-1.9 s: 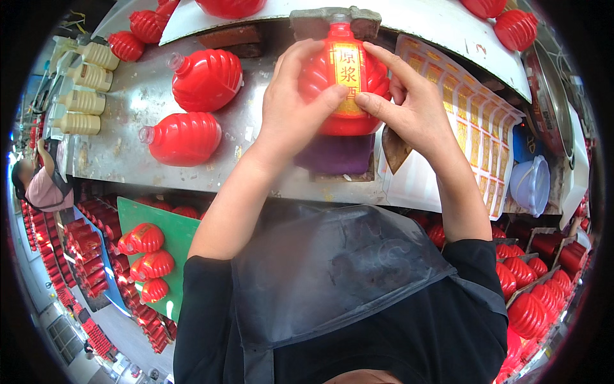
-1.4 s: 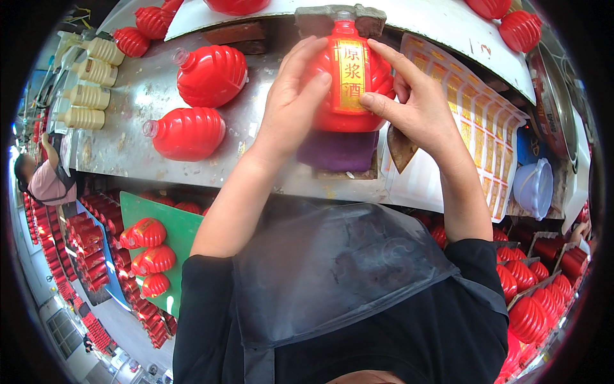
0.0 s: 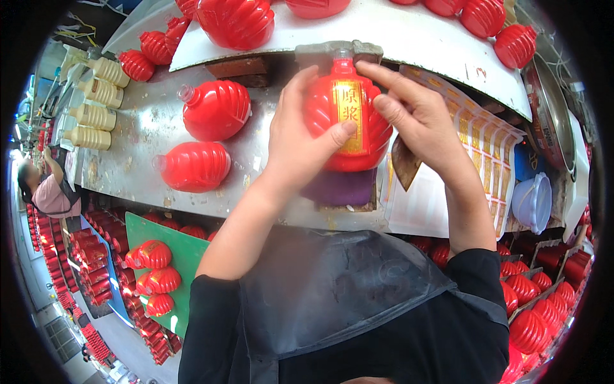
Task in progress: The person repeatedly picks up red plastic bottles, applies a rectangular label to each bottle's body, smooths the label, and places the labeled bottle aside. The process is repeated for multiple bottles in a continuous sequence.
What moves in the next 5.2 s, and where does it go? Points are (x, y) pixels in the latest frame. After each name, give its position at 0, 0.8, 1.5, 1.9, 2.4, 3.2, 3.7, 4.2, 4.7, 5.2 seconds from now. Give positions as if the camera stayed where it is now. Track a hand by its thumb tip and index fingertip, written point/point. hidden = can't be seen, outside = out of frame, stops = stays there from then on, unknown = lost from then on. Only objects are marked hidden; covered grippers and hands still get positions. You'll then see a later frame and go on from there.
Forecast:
red ribbed plastic bottle: (346, 122) (350, 121) (347, 120) (346, 122) (348, 122) (345, 123) (347, 127) (354, 144) (357, 140) (346, 127)
flat brown scraper: (405, 163) (409, 111) (345, 175) (363, 164) (352, 69) (361, 97) (346, 172) (375, 107) (361, 90) (344, 194)
gold rectangular label: (349, 117) (353, 120) (352, 116) (351, 115) (353, 122) (354, 122) (354, 121) (359, 149) (357, 148) (347, 123)
left hand: (352, 126)/(312, 73) (357, 133)/(340, 82) (338, 110)/(323, 72) (336, 108)/(318, 69) (342, 109)/(325, 66) (322, 69)/(333, 69) (316, 70)/(328, 67) (321, 87)/(332, 76) (362, 113)/(336, 80) (320, 70)/(321, 71)
right hand: (375, 104)/(362, 66) (392, 56)/(380, 50) (369, 174)/(363, 174) (369, 189)/(363, 188) (358, 62)/(351, 44) (371, 102)/(364, 91) (364, 171)/(351, 156) (376, 105)/(364, 70) (373, 91)/(360, 58) (367, 194)/(358, 191)

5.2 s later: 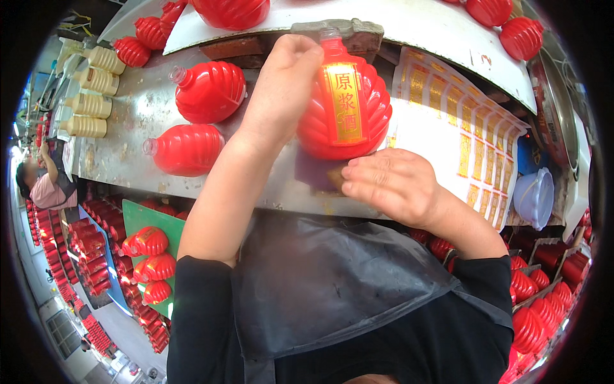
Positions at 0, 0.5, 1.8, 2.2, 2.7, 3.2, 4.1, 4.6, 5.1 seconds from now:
red ribbed plastic bottle: (343, 106) (348, 113) (172, 260) (178, 297) (172, 287) (165, 291) stops
red ribbed plastic bottle: (210, 92) (210, 92) (210, 92) (210, 92) (207, 104) (541, 72) (551, 107) (564, 115) (483, 86)
flat brown scraper: (341, 177) (397, 72) (382, 56) (296, 54) (246, 89) (569, 154) hidden hidden (543, 160)
gold rectangular label: (345, 104) (355, 119) (177, 251) hidden hidden hidden hidden hidden hidden
left hand: (317, 49)/(319, 50) (313, 65)/(315, 59) (161, 250)/(150, 248) (165, 300)/(166, 304) (160, 292)/(158, 299) (186, 164)/(154, 150) (181, 90)/(174, 84) (194, 130)/(169, 113) (378, 147)/(405, 95)
right hand: (365, 177)/(356, 175) (387, 66)/(391, 41) (360, 14)/(354, 32) (234, 38)/(235, 23) (203, 75)/(211, 61) unknown

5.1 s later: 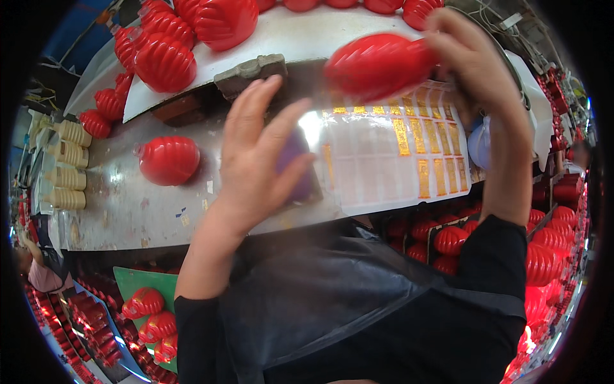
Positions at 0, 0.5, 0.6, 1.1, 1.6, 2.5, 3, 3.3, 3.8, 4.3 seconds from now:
red ribbed plastic bottle: (379, 67) (268, 126) stops
flat brown scraper: (464, 101) (377, 156) (379, 187) (365, 170) (334, 138) (309, 138) (336, 153) (325, 164) (335, 156) (326, 136)
gold rectangular label: (402, 137) (372, 132) (366, 131) (362, 185) (291, 78) (269, 119) stops
left hand: (303, 154)/(303, 103) (265, 114)/(247, 87) (260, 107)/(247, 87) (285, 172)/(227, 115) (265, 142)/(227, 101) (284, 140)/(235, 99) (252, 127)/(236, 100) (267, 130)/(242, 99) (260, 128)/(242, 101) (274, 131)/(242, 98)
right hand: (430, 38)/(430, 41) (364, 126)/(360, 113) (367, 156)/(363, 139) (368, 218)/(366, 203) (304, 92)/(299, 90) (278, 113)/(263, 93) (289, 121)/(282, 85) (283, 139)/(279, 84) (286, 124)/(281, 86) (280, 103)/(270, 84)

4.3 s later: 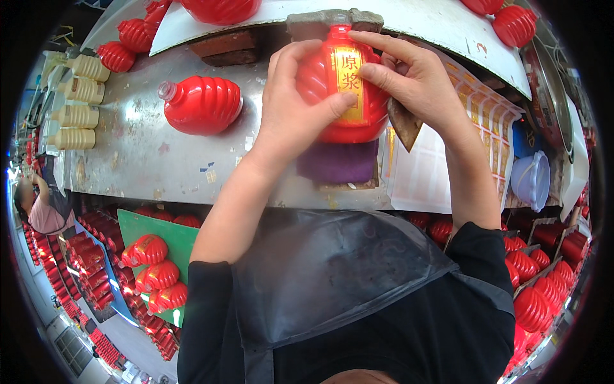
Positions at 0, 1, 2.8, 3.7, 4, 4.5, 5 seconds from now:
flat brown scraper: (405, 123) (405, 123) (350, 21) (399, 97) (387, 174) (382, 172) (413, 98)
left hand: (351, 100)/(315, 49) (352, 98)/(333, 46) (342, 90)/(310, 40) (315, 36)/(322, 32) (343, 94)/(297, 52) (347, 107)/(304, 60) (292, 91)/(303, 59)
right hand: (364, 69)/(352, 42) (362, 90)/(350, 49) (346, 21)/outside (402, 99)/(398, 82) (370, 109)/(383, 70) (357, 115)/(384, 64) (405, 65)/(389, 57)

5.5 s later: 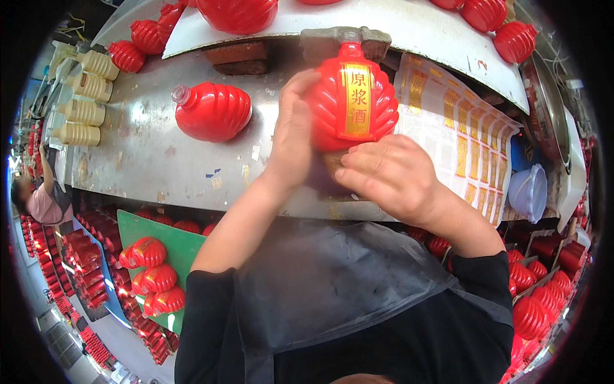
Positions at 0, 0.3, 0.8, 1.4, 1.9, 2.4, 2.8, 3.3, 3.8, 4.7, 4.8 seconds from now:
red ribbed plastic bottle: (352, 103) (354, 111) (355, 119) (354, 125) (350, 116) (360, 124) (198, 265) (192, 327) (189, 319) (177, 324) (177, 324)
red ribbed plastic bottle: (213, 111) (213, 111) (213, 111) (213, 111) (213, 111) (213, 111) (213, 111) (213, 111) (219, 120) (549, 102) (548, 103)
flat brown scraper: (338, 165) (364, 52) (386, 77) (372, 92) (338, 179) (421, 101) (338, 58) (311, 66) (273, 106) hidden hidden
gold rectangular label: (358, 100) (358, 104) (362, 126) (365, 143) (360, 124) (359, 131) (201, 266) hidden hidden hidden hidden
left hand: (298, 99)/(314, 74) (356, 101)/(321, 58) (368, 121)/(333, 39) (378, 115)/(352, 58) (358, 64)/(350, 44) (354, 103)/(334, 87) (180, 265)/(171, 261) (180, 332)/(184, 336) (175, 326)/(174, 336) (156, 18)/(148, 12) (168, 8)/(160, 2)
right hand: (360, 164)/(350, 154) (373, 52)/(369, 32) (388, 73)/(382, 46) (386, 92)/(377, 60) (371, 163)/(355, 161) (418, 94)/(416, 72) (336, 41)/(319, 28) (255, 43)/(263, 45) (221, 82)/(235, 69) (559, 109)/(557, 116) (557, 110)/(557, 119)

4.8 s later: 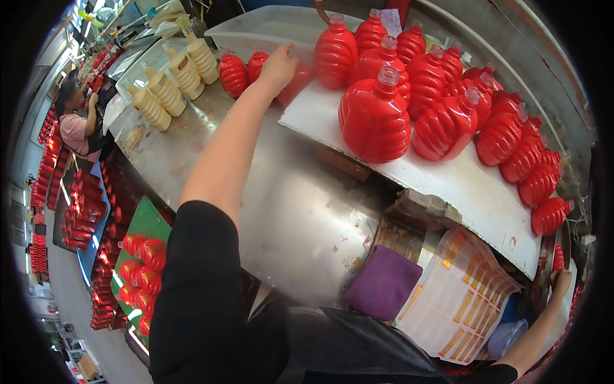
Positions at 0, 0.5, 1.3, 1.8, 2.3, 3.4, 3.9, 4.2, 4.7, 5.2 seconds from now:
red ribbed plastic bottle: (558, 259) (560, 257) (577, 263) (408, 292) (408, 254) (407, 251) (410, 257) stops
red ribbed plastic bottle: (296, 83) (274, 97) (226, 208) (265, 226) stops
red ribbed plastic bottle: (258, 65) (268, 66) (270, 181) (314, 205) stops
flat brown scraper: hidden hidden hidden (459, 308) (442, 298) (454, 328) (441, 314) (431, 304) (441, 300) (427, 304)
gold rectangular label: (455, 249) (455, 249) (455, 249) (455, 249) (455, 249) (454, 284) (415, 261) (418, 262) (417, 259) (416, 256)
left hand: (295, 59)/(290, 46) (271, 47)/(262, 51) (259, 154)/(257, 147) (270, 193)/(265, 173) (408, 264)/(411, 204) (402, 264)/(392, 202) (425, 244)/(413, 198) (412, 272)/(406, 209) (406, 264)/(406, 216) (412, 263)/(406, 216)

